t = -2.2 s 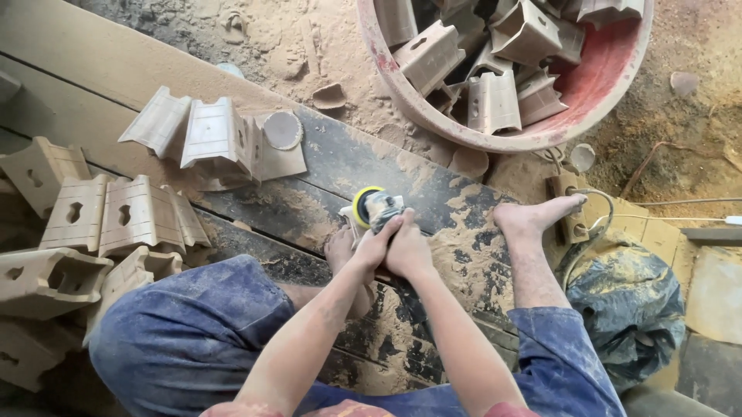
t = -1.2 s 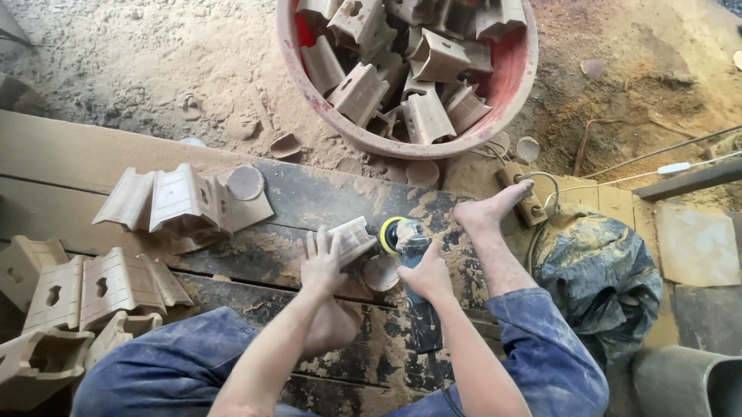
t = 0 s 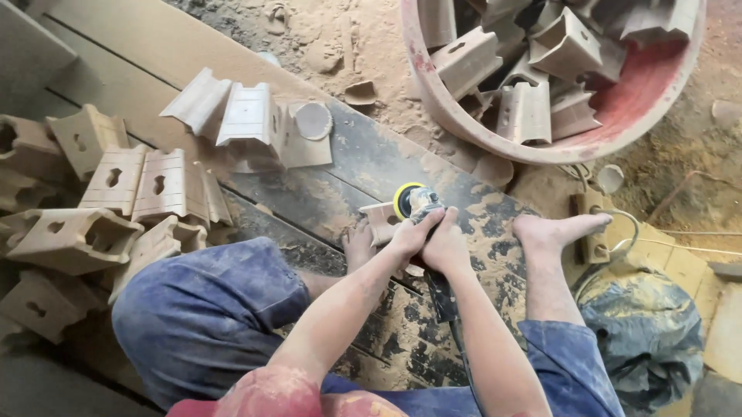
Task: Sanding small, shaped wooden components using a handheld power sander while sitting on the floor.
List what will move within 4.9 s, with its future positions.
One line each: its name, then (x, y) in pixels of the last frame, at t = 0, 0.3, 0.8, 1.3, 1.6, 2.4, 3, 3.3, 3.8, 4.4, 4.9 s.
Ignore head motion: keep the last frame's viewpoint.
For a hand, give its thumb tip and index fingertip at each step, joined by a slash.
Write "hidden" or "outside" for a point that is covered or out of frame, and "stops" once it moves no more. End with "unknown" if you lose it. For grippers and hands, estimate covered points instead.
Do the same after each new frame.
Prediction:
power sander with yellow disc: (427, 226) (390, 223) (389, 225) (402, 236) (410, 237) (436, 236) (416, 213) (426, 214) (419, 226) (441, 244) (468, 283)
shaped wooden block with keyhole: (385, 221) (385, 221) (385, 221) (385, 221) (385, 221) (385, 221) (385, 221) (385, 221) (385, 221) (385, 221) (413, 236)
left hand: (451, 210)/(436, 225) (409, 217)/(404, 231) (411, 222)/(408, 234) (431, 239)/(424, 247) (434, 239)/(429, 248) (453, 230)/(446, 241) (434, 213)/(429, 227) (452, 207)/(437, 221) (447, 228)/(439, 238) (453, 242)/(438, 253) (401, 232)/(408, 203)
right hand: (423, 231)/(443, 219) (402, 240)/(415, 226) (396, 242)/(409, 230) (410, 255)/(424, 242) (413, 261)/(431, 241) (440, 249)/(455, 236) (424, 235)/(441, 217) (432, 225)/(446, 215) (425, 245)/(436, 235) (436, 264)/(462, 250) (454, 284)/(494, 270)

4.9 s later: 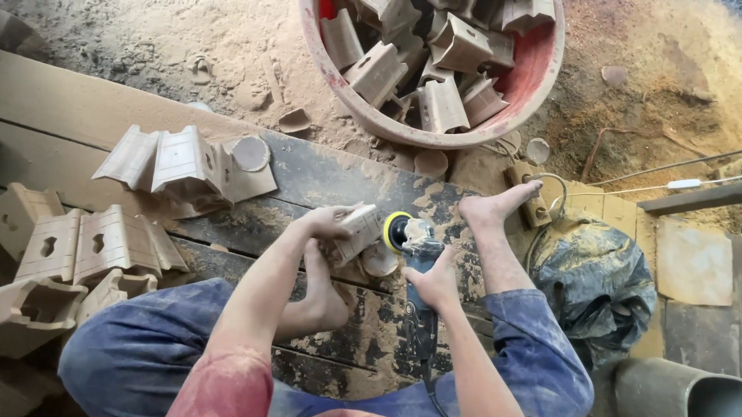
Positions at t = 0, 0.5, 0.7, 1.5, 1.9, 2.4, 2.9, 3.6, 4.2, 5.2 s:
power sander with yellow disc: (420, 266) (363, 242) (338, 236) (377, 225) (379, 230) (378, 232) (386, 239) (369, 233) (348, 233) (416, 258)
left hand: (354, 238)/(356, 210) (353, 247)/(349, 261) (348, 230)/(338, 248) (392, 219)/(391, 231) (400, 226)/(398, 236) (397, 227)/(397, 238) (401, 235)/(401, 244) (386, 231)/(385, 239) (364, 229)/(367, 238) (350, 233)/(344, 222)
right hand: (406, 271)/(441, 249) (349, 261)/(373, 231) (337, 255)/(355, 234) (378, 237)/(393, 223) (380, 250)/(399, 230) (380, 251)/(398, 231) (385, 261)/(405, 240) (380, 258)/(392, 235) (352, 258)/(366, 232) (399, 268)/(431, 247)

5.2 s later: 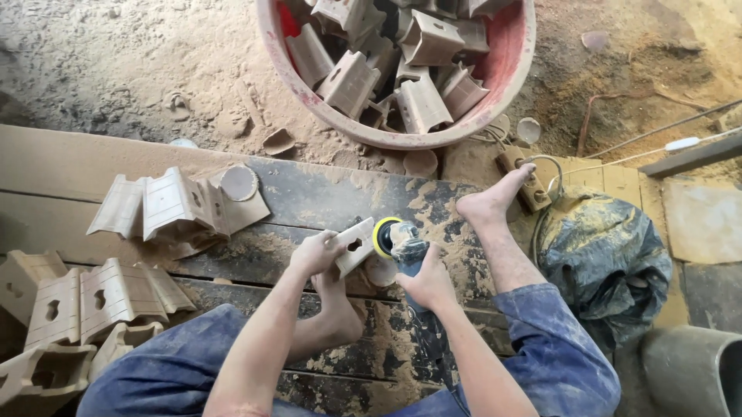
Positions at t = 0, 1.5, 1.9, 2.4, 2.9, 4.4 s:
power sander with yellow disc: (413, 264) (358, 244) (353, 258) (350, 268) (373, 243) (465, 302)
shaped wooden block with keyhole: (352, 246) (348, 240) (348, 240) (348, 240) (348, 240) (277, 220)
left hand: (346, 247)/(339, 236) (380, 238)/(380, 251) (367, 254)/(373, 263) (377, 256)/(381, 262) (383, 234)/(386, 246) (268, 223)/(227, 201)
right hand: (396, 278)/(426, 250) (372, 265)/(380, 245) (368, 282)/(376, 257) (366, 294)/(372, 265) (380, 264)/(391, 242) (450, 300)/(481, 282)

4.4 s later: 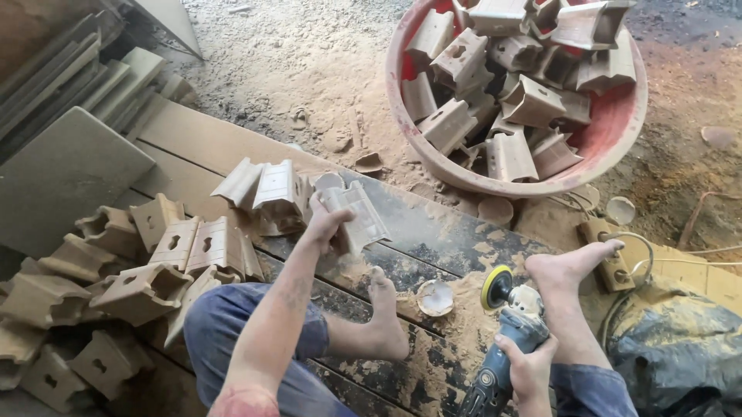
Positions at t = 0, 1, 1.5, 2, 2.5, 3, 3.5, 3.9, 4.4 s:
power sander with yellow disc: (512, 342) hidden hidden hidden (482, 312) (408, 280) (430, 263) (414, 259) (417, 258)
shaped wooden block with keyhole: (357, 217) (324, 222) stops
shaped wooden block with keyhole: (199, 294) (222, 304) (232, 295) (277, 195) (405, 269) (395, 273) stops
left hand: (352, 214)/(323, 190) (213, 306)/(187, 271) (228, 337)/(197, 290) (271, 261)/(237, 178) (412, 288)/(415, 255) (403, 283)/(397, 294) (454, 258)/(443, 276) (440, 256)/(432, 274) (440, 254)/(434, 271)

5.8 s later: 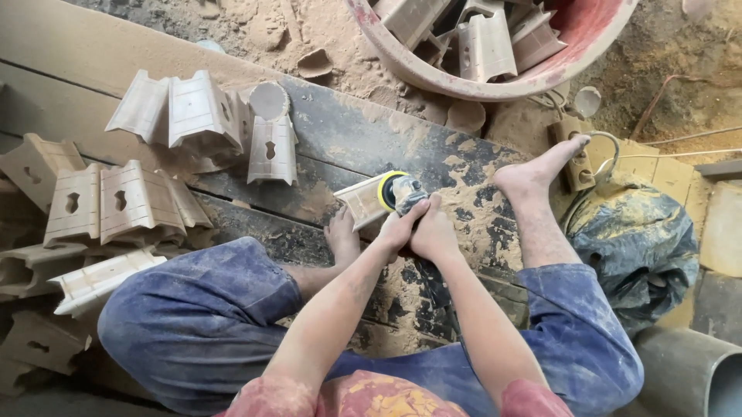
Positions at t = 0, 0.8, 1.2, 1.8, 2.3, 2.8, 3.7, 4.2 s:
power sander with yellow disc: (408, 202) (408, 212) (405, 212) (418, 218) (414, 225) (396, 211) (457, 232) (366, 206)
shaped wooden block with keyhole: (364, 202) (364, 202) (364, 202) (364, 202) (364, 202) (364, 202) (375, 199) (383, 192)
left hand: (432, 200)/(423, 212) (432, 218)/(425, 227) (431, 214)/(422, 222) (436, 223)/(425, 233) (439, 226)/(426, 237) (418, 206)/(409, 218) (374, 207)/(373, 188) (378, 213)/(371, 227)
right hand: (415, 219)/(426, 207) (414, 235)/(425, 218) (414, 233)/(423, 218) (422, 241)/(432, 226) (420, 248)/(432, 231) (404, 231)/(413, 213) (438, 235)/(477, 218) (368, 228)/(386, 205)

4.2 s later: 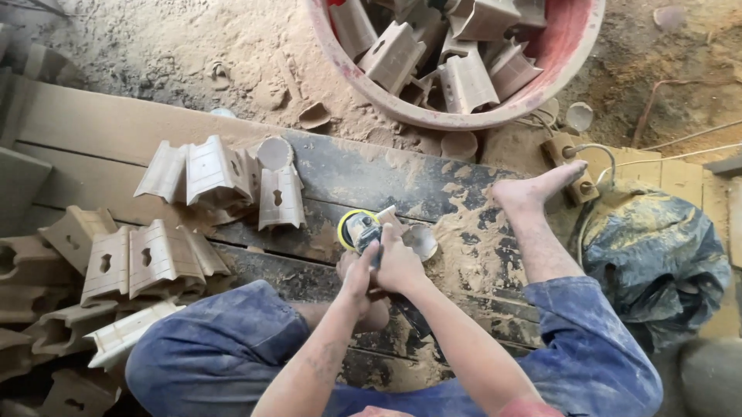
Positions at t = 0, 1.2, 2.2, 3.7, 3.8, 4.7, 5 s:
power sander with yellow disc: (366, 237) (371, 232) (373, 239) (400, 239) (383, 246) (458, 243) (471, 265)
left hand: (378, 243)/(375, 258) (396, 222)/(395, 231) (401, 232)/(397, 243) (417, 235)/(417, 247) (400, 239)/(401, 250) (393, 253)/(367, 224) (383, 249)/(383, 211)
right hand: (369, 258)/(384, 234) (388, 255)/(396, 233) (387, 267)/(397, 240) (410, 264)/(420, 238) (396, 270)/(405, 242) (440, 246)/(473, 226) (455, 265)/(491, 246)

